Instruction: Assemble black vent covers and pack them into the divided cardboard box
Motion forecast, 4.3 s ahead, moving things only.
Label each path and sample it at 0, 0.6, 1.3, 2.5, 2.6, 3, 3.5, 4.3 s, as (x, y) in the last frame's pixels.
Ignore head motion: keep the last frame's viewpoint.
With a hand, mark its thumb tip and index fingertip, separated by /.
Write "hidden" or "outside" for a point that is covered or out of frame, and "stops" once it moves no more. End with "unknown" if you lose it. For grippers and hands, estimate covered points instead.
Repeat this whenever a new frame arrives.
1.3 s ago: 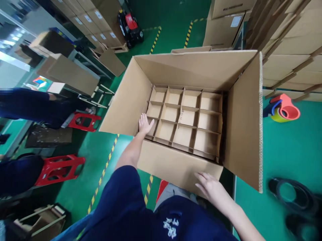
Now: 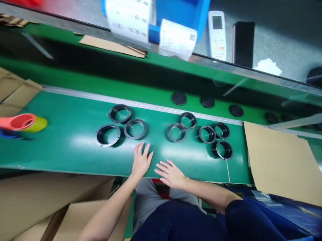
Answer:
black round vent cover: (179, 98) (179, 98) (175, 100) (146, 195) (148, 193) (152, 192) (153, 186) (176, 135)
left hand: (151, 153)/(147, 143) (156, 156)/(151, 144) (153, 154)/(151, 145) (128, 191)/(144, 177) (130, 189)/(147, 175) (135, 184)/(151, 172) (138, 175)/(154, 167) (155, 158)/(159, 153)
right hand: (160, 181)/(154, 171) (159, 178)/(156, 170) (179, 92)/(180, 93) (153, 197)/(145, 186) (155, 196)/(147, 186) (165, 191)/(154, 184) (168, 181)/(157, 177) (170, 141)/(175, 125)

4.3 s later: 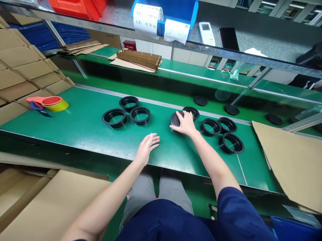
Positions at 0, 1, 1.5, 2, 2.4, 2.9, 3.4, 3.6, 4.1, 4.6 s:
black round vent cover: (177, 120) (173, 128) stops
black round vent cover: (201, 100) (196, 100) (195, 100) (189, 90) (137, 133) (130, 161) (131, 157) (132, 155) (133, 150) (132, 144)
left hand: (153, 132)/(158, 134) (153, 139)/(151, 139) (153, 142)/(152, 141) (155, 141)/(154, 141) (117, 131)/(136, 126) (111, 152)/(129, 144) (113, 147)/(132, 141) (115, 144)/(133, 138) (118, 139)/(134, 138) (121, 134)/(133, 132)

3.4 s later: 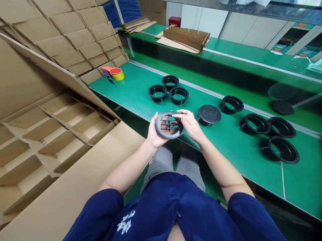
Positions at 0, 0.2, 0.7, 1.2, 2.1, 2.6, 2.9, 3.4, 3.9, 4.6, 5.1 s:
black round vent cover: (169, 125) (169, 123) (170, 119) (169, 115) (176, 97) (178, 99) stops
black round vent cover: (282, 107) (282, 107) (282, 107) (282, 107) (282, 107) (282, 107) (269, 99) (211, 88) (178, 119) (185, 124) (229, 95)
left hand: (158, 113)/(172, 112) (159, 111)/(173, 110) (161, 108)/(173, 111) (162, 105)/(173, 106) (163, 105)/(162, 103) (169, 106)/(165, 103) unknown
right hand: (182, 118)/(172, 117) (184, 118)/(173, 116) (184, 115)/(175, 114) (166, 131)/(167, 109) (167, 93)/(173, 82) (243, 80)/(244, 82) (278, 89)/(278, 93) (218, 93)/(219, 95) (188, 119)/(181, 114) (188, 137)/(186, 120) (223, 97)/(235, 87)

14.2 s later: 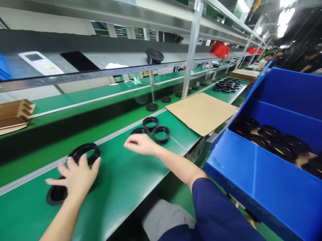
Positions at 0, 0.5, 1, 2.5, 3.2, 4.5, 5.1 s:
black round vent cover: (152, 106) (150, 105) (140, 105) outside (79, 228) outside outside
black plastic flanged ring: (61, 190) (76, 182) (76, 182) (76, 182) (76, 182) (76, 182) (103, 236)
right hand: (125, 145)/(127, 147) (153, 102)/(155, 104) (144, 103)/(145, 103) (107, 209)/(95, 216) outside/(86, 203) (65, 219)/(64, 199) outside

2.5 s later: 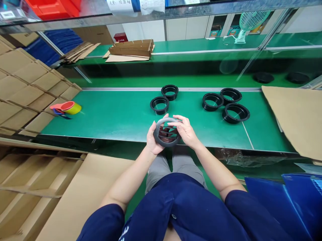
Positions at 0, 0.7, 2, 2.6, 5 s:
black round vent cover: (168, 132) (166, 122) (151, 121) (128, 153) hidden
black round vent cover: (263, 78) (263, 78) (263, 78) hidden (246, 78)
black plastic flanged ring: (159, 104) (159, 104) (159, 104) (160, 138) hidden
left hand: (156, 120)/(168, 115) (162, 114)/(172, 117) (144, 127)/(145, 127) (150, 160)/(143, 132) unknown
right hand: (178, 126)/(168, 125) (165, 140)/(165, 115) (154, 115)/(154, 106) (144, 139)/(146, 129) (255, 65)/(253, 69)

